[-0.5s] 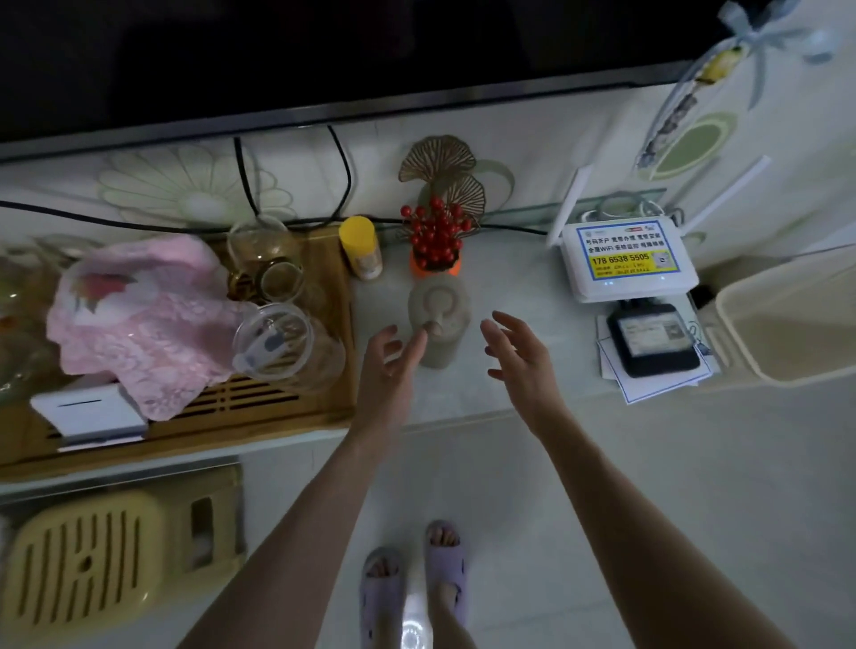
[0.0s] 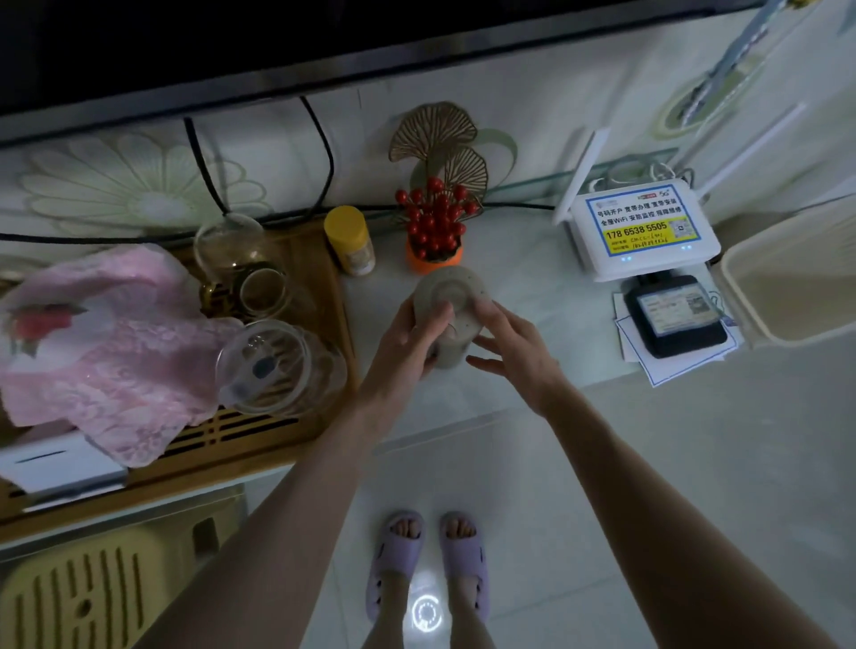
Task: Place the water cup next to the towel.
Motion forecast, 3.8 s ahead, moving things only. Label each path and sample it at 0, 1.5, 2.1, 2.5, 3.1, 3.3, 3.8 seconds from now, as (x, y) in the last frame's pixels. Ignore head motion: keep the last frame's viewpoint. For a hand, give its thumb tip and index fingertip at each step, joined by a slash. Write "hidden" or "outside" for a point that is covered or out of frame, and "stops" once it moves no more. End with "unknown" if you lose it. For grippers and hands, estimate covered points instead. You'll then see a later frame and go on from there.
beige lidded water cup: (448, 314) outside outside outside outside outside outside
left hand: (452, 302)/(454, 286) outside outside outside outside outside outside
right hand: (479, 299)/(460, 294) outside outside outside outside outside outside

